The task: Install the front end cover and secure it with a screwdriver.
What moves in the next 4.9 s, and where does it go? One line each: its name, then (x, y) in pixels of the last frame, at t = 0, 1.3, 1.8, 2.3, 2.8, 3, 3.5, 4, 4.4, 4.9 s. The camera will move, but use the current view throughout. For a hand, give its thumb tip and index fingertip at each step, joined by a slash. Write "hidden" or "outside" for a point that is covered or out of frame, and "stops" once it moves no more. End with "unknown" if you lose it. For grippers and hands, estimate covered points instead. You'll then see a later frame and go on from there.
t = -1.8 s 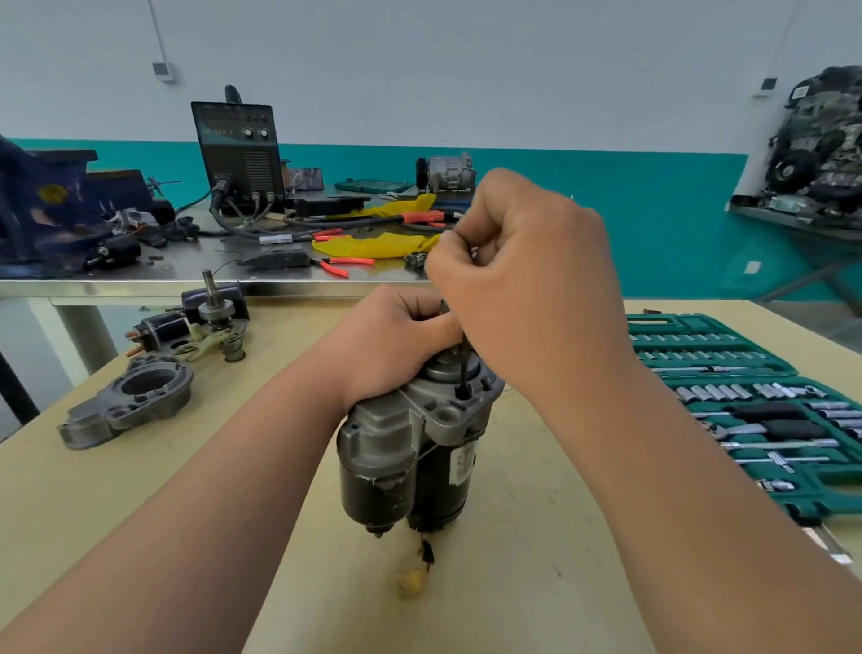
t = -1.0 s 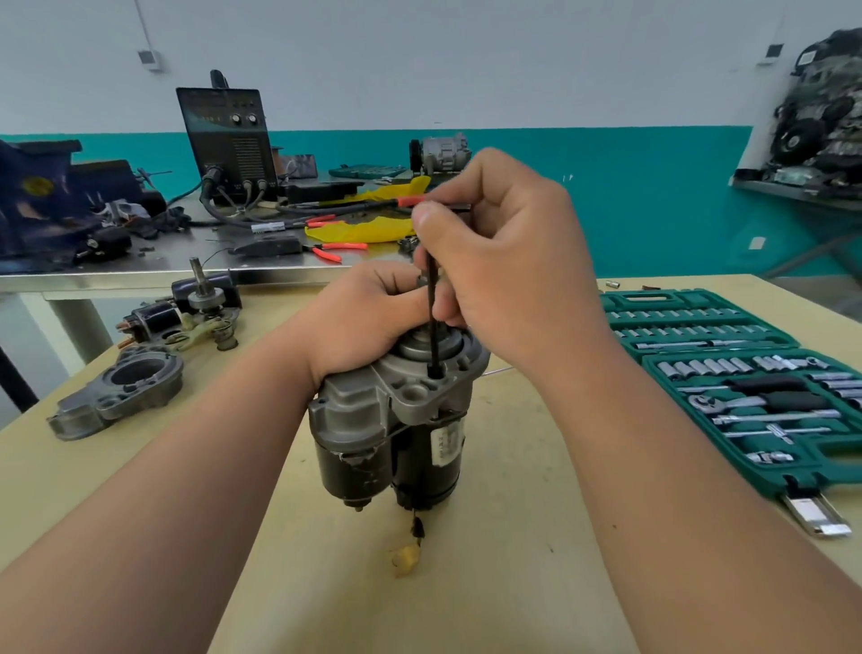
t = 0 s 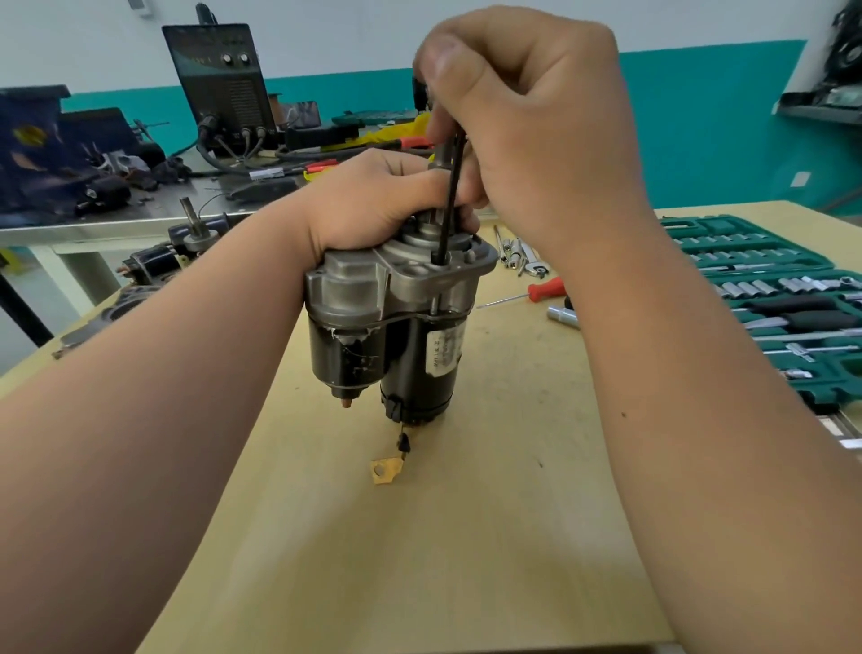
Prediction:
starter motor with grey end cover: (396, 307) (461, 289) (509, 248) (495, 250) (464, 263) (457, 259) (447, 257) stops
black Allen key: (453, 186) (522, 378) stops
small screwdriver bit socket: hidden hidden hidden (629, 227) (586, 212) (564, 204) (490, 178) (485, 194) hidden hidden
left hand: (482, 195)/(481, 224) (483, 163)/(481, 189) (520, 151)/(518, 169) (506, 152)/(505, 170) (499, 150)/(490, 157) (494, 151)/(485, 158) (472, 148)/(464, 158) stops
right hand: (440, 45)/(412, 70) (607, 259)/(605, 288) (624, 246)/(640, 264) (625, 204)/(624, 224) (530, 208)/(497, 187) (491, 174)/(507, 194) (485, 181)/(478, 170) (482, 189)/(461, 183) (469, 187)/(460, 198) (453, 177)/(472, 187)

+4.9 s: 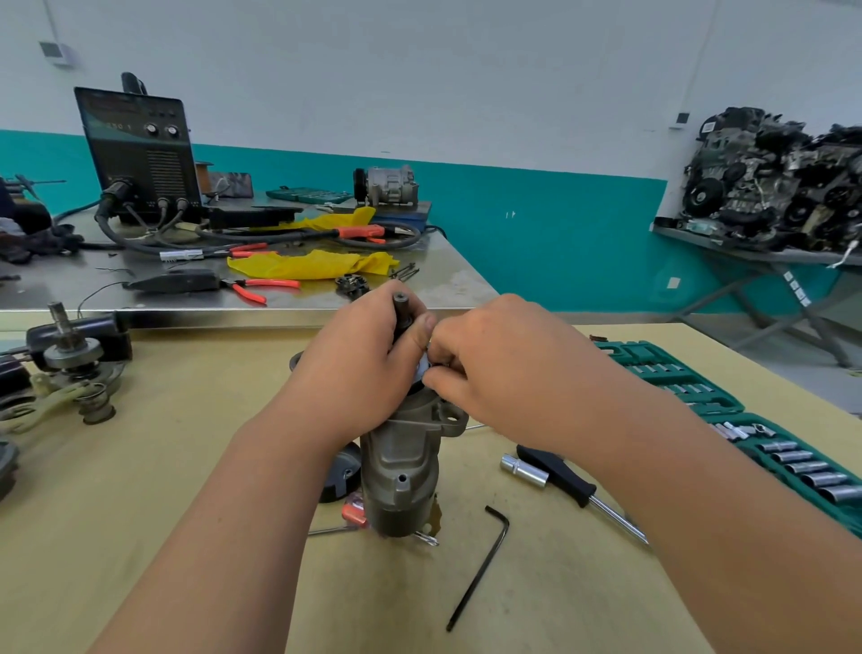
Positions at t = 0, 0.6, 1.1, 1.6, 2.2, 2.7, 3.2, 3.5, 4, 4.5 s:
starter motor with grey end cover: (401, 442) (404, 443) (399, 443) (379, 455) (370, 436) (370, 433) (345, 464) (344, 466) (342, 460) (310, 450)
small screwdriver bit socket: hidden hidden hidden hidden hidden hidden (457, 466) (421, 457) (421, 457) hidden
left hand: (432, 313)/(425, 327) (431, 312)/(427, 324) (430, 312)/(427, 325) (426, 312)/(419, 324) (410, 295)/(408, 307) (412, 295)/(409, 308) (407, 320)/(395, 341) (397, 337)/(398, 348) (395, 340)/(395, 355) (331, 318)/(342, 329)
right hand: (411, 353)/(432, 362) (411, 342)/(444, 350) (411, 348)/(427, 359) (419, 368)/(418, 387) (403, 344)/(427, 372) (387, 336)/(436, 351) (477, 468)/(463, 470) (464, 470)/(459, 467) (473, 383)/(470, 377) (438, 392)/(431, 391)

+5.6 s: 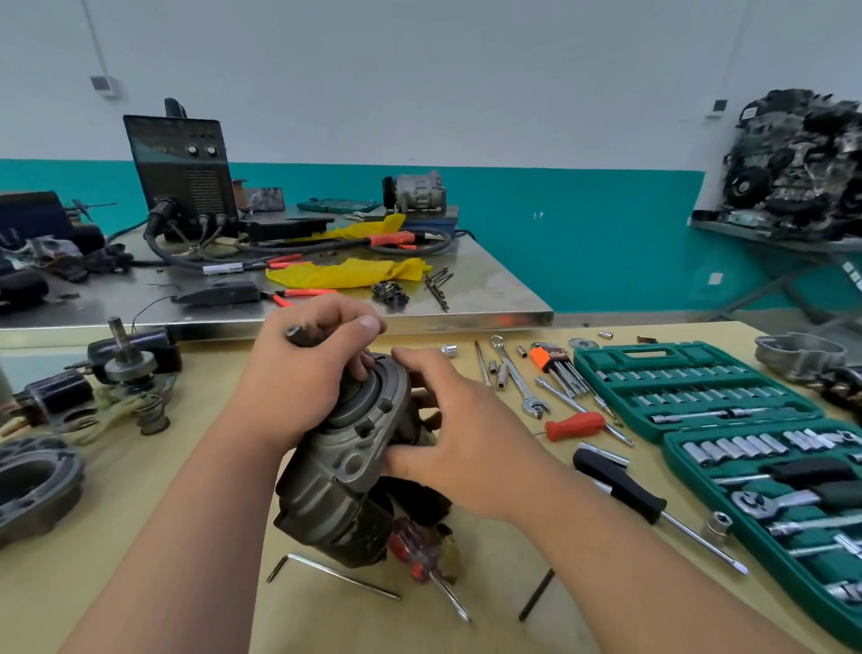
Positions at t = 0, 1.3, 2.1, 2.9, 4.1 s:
starter motor with grey end cover: (353, 461) (361, 463) (371, 475) (441, 472) (430, 466)
left hand: (370, 317)/(386, 329) (373, 305)/(384, 323) (378, 298)/(387, 317) (450, 307)/(453, 329) (490, 312)/(493, 332)
right hand: (357, 458)/(381, 343) (385, 431)/(385, 362) (424, 422)/(400, 380) (478, 439)/(478, 439) (626, 453)/(605, 450)

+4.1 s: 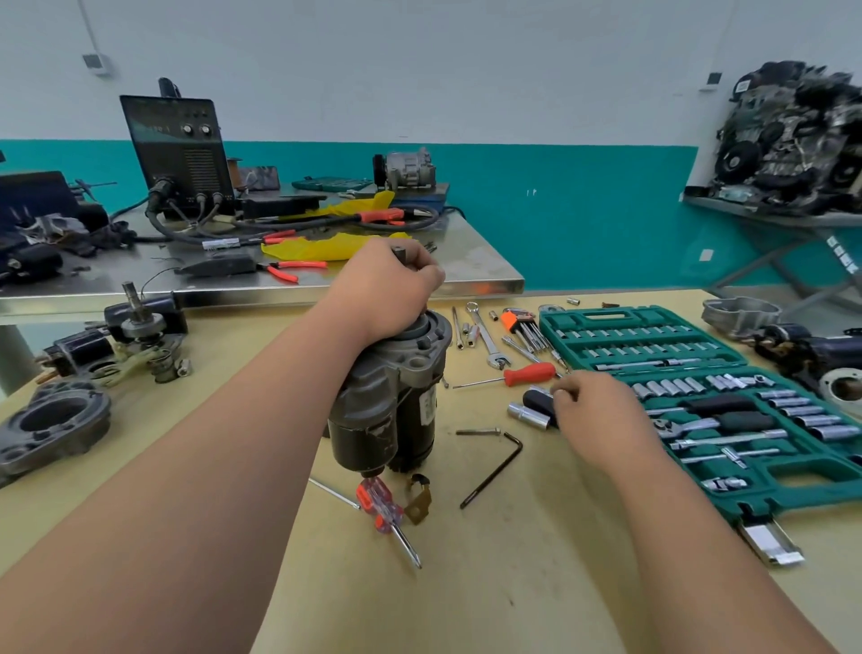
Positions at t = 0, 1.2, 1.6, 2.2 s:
starter motor with grey end cover: (391, 388) (389, 392) (397, 385) (371, 405)
black Allen key: (493, 473) (460, 461) (489, 457) (489, 457)
silver Allen key: (333, 492) (333, 492) (338, 514) (347, 556)
left hand: (439, 266)/(441, 282) (433, 267)/(439, 284) (445, 266)/(446, 280) (419, 276)/(420, 293)
right hand: (561, 388)/(547, 388) (478, 402)/(470, 396) unknown

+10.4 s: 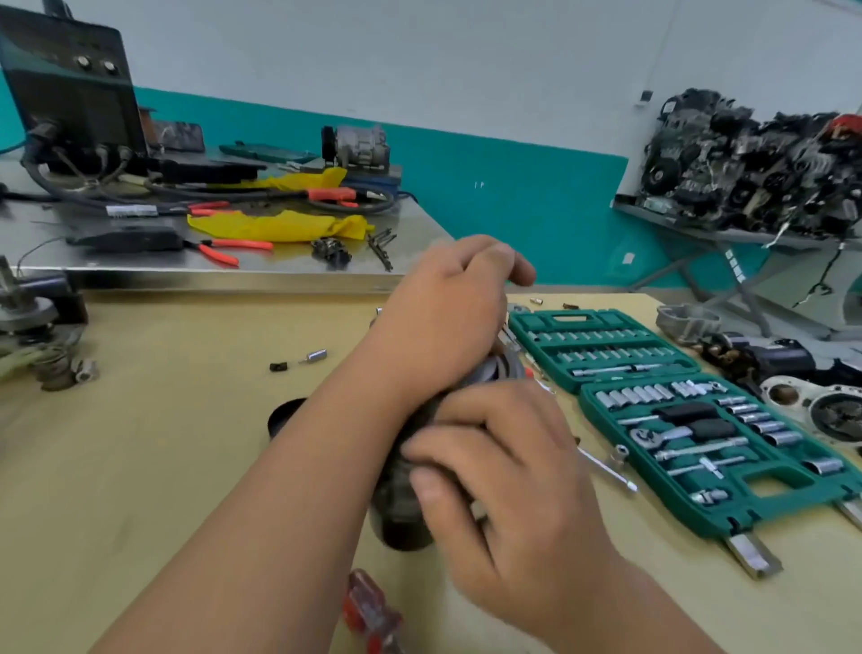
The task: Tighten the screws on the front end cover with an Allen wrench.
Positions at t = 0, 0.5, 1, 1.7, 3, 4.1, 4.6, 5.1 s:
starter motor with grey end cover: (411, 465) (431, 443) (365, 455) (356, 421) (357, 464) (375, 454) (372, 448) (368, 449)
silver Allen key: hidden hidden outside (516, 530) (462, 308) (480, 335) (486, 323) (475, 317)
left hand: (511, 244)/(537, 283) (456, 271)/(496, 282) (397, 241)/(438, 279) (433, 261)/(415, 283) (416, 317)/(412, 337) (449, 316)/(429, 336) (449, 314)/(429, 336) (450, 321)/(435, 336)

